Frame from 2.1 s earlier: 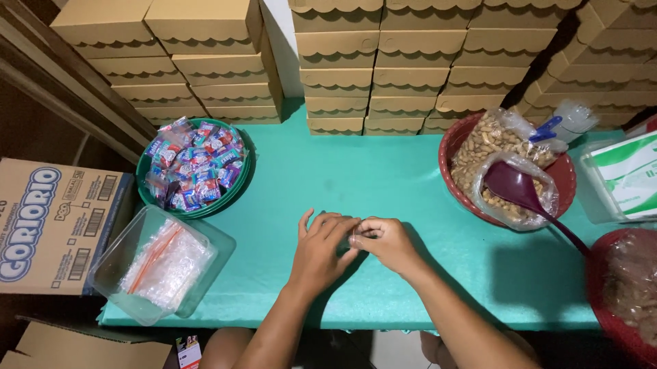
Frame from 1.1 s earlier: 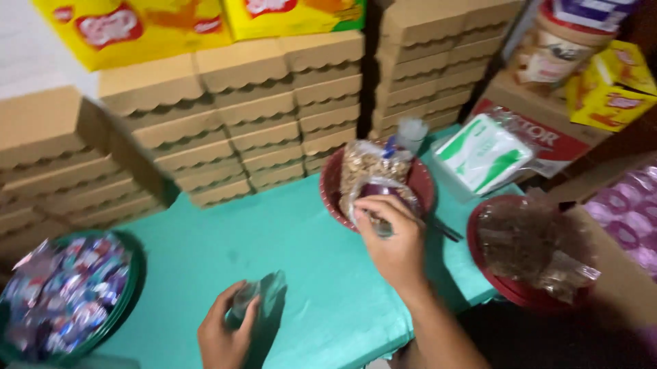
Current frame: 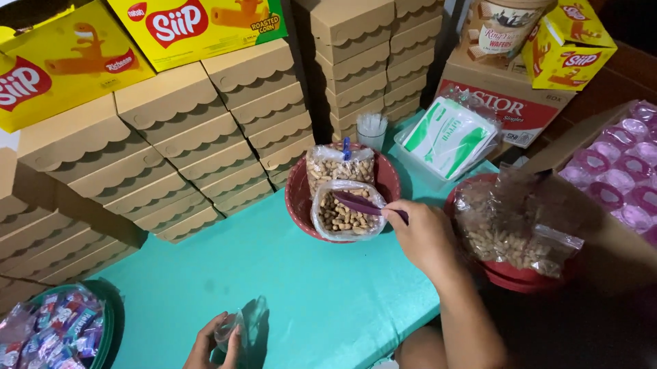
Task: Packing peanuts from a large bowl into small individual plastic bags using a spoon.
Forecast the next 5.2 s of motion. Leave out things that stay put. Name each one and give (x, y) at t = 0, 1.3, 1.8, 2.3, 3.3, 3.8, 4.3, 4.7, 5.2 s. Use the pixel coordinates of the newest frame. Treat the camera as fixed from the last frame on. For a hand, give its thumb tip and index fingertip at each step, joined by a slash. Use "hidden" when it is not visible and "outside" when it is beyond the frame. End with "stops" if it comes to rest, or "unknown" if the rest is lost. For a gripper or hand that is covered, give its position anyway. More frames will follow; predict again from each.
purple plastic spoon: (368, 206) (371, 210) (368, 207) (365, 210) (245, 305) (244, 295) (340, 229) (364, 216) (368, 206)
small clear plastic bag: (231, 328) (232, 330) (231, 329) (233, 327) (212, 334) (218, 331) (226, 329) stops
left hand: (240, 330)/(224, 312) (242, 332)/(226, 314) (242, 328)/(227, 313) (243, 327)/(227, 313) (233, 331)/(208, 315) (234, 333)/(211, 319) (235, 330)/(216, 316) (243, 332)/(224, 312) (242, 329)/(224, 316)
right hand: (387, 212)/(385, 211) (393, 215)/(390, 215) (387, 217)/(387, 212) (384, 217)/(387, 216) (263, 316)/(259, 302) (261, 312)/(262, 302) (359, 233)/(365, 235) (382, 220)/(387, 221) (385, 208)/(389, 211)

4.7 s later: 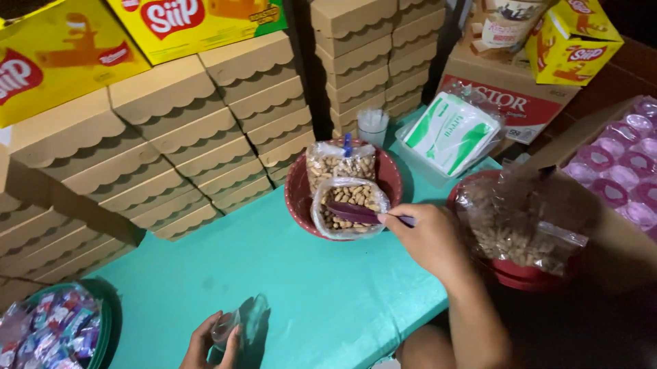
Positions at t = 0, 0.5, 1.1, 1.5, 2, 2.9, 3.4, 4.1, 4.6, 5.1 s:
purple plastic spoon: (363, 214) (368, 203) (359, 207) (364, 198) (363, 197) (360, 208) (367, 200) (368, 201) (365, 207) (308, 243)
right hand: (381, 217)/(387, 219) (385, 205)/(389, 209) (375, 210)/(382, 209) (382, 208)/(385, 207) (381, 208)/(382, 206) (377, 213)/(375, 212) (385, 209)/(384, 208) (389, 212)/(388, 207) (385, 215)/(391, 216) (337, 249)/(344, 250)

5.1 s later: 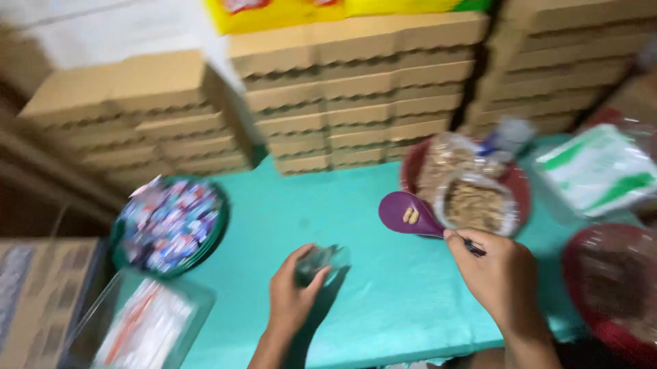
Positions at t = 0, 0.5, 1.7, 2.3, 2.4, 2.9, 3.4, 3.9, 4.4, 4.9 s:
purple plastic spoon: (420, 219) (334, 245) (383, 209) (499, 217) (494, 215) (494, 211) (478, 208) (478, 206) (482, 206) (485, 208)
small clear plastic bag: (316, 262) (305, 258) (302, 258) (305, 262) (304, 263) (299, 266) (303, 266) stops
left hand: (328, 271)/(314, 247) (320, 266)/(302, 243) (312, 263)/(297, 244) (313, 271)/(299, 247) (310, 269)/(298, 246) (304, 270)/(293, 247) (311, 273)/(296, 247) (317, 272)/(300, 248) stops
right hand: (451, 235)/(453, 239) (360, 256)/(359, 252) (408, 234)/(405, 217) (523, 241)/(519, 222) (518, 240)/(514, 222) (515, 234)/(511, 217) (496, 232)/(494, 214) (498, 229)/(492, 215) (502, 228)/(495, 218) (503, 228)/(499, 218)

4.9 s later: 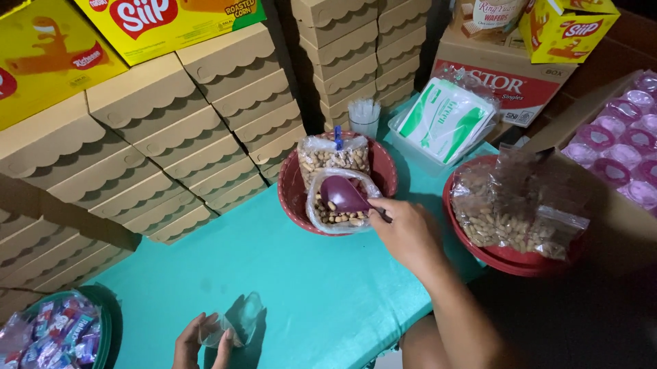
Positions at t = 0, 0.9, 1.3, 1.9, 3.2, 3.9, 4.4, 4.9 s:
purple plastic spoon: (352, 199) (351, 199) (352, 199) (345, 198) (256, 268) (188, 331) (224, 274) (349, 197)
small clear plastic bag: (219, 331) (219, 331) (219, 331) (219, 331) (192, 335) (177, 348) (189, 340) (189, 337)
left hand: (233, 331)/(203, 314) (232, 331)/(203, 314) (230, 333)/(203, 314) (232, 332)/(204, 315) (210, 339)/(179, 320) (195, 343)/(174, 328) (204, 340)/(181, 326) (201, 337)/(177, 323)
right hand: (371, 212)/(370, 201) (372, 212)/(370, 203) (371, 215)/(369, 205) (362, 214)/(361, 202) (284, 274)/(282, 268) (215, 341)/(207, 324) (257, 289)/(250, 272) (379, 217)/(372, 199)

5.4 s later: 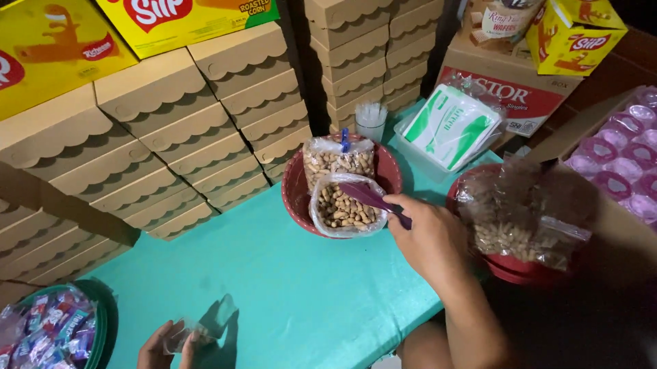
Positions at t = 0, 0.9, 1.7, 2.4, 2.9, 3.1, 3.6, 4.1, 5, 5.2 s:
purple plastic spoon: (373, 200) (365, 197) (367, 200) (365, 202) (367, 204) (360, 206) (264, 259) (186, 329) (279, 222) (336, 193)
left hand: (196, 337)/(173, 319) (201, 335)/(173, 320) (197, 336)/(174, 320) (198, 338)/(175, 320) (204, 340)/(175, 321) (201, 335)/(176, 322) (207, 339)/(182, 321) (196, 343)/(174, 325) (208, 340)/(189, 323) (209, 336)/(188, 321)
right hand: (391, 216)/(386, 200) (381, 214)/(377, 197) (387, 215)/(381, 199) (386, 217)/(380, 203) (391, 218)/(387, 215) (388, 221)/(387, 214) (294, 270)/(292, 261) (215, 339)/(206, 322) (305, 242)/(307, 232) (360, 216)/(364, 204)

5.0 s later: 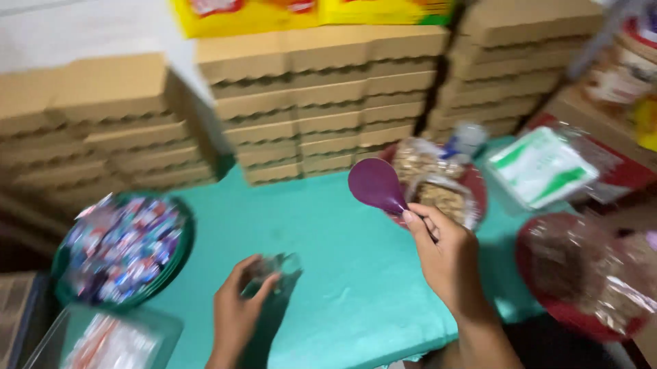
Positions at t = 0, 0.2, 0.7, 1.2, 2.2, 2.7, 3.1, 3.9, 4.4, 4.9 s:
purple plastic spoon: (387, 195) (442, 187) (451, 211) (445, 210) (457, 211) (455, 215) (459, 214) (460, 213) stops
small clear plastic bag: (264, 271) (267, 269) (251, 275) (256, 274) (259, 275) (260, 275) (251, 276) (254, 275) stops
left hand: (279, 278)/(263, 259) (278, 275)/(261, 257) (255, 281)/(244, 257) (264, 282)/(249, 258) (271, 281)/(253, 260) (271, 279)/(255, 260) (260, 280)/(247, 261) (265, 280)/(250, 259) stops
right hand: (408, 218)/(408, 212) (462, 213)/(461, 205) (474, 233)/(470, 218) (468, 230)/(456, 210) (475, 225)/(468, 211) (473, 229)/(467, 217) (477, 226)/(472, 221) stops

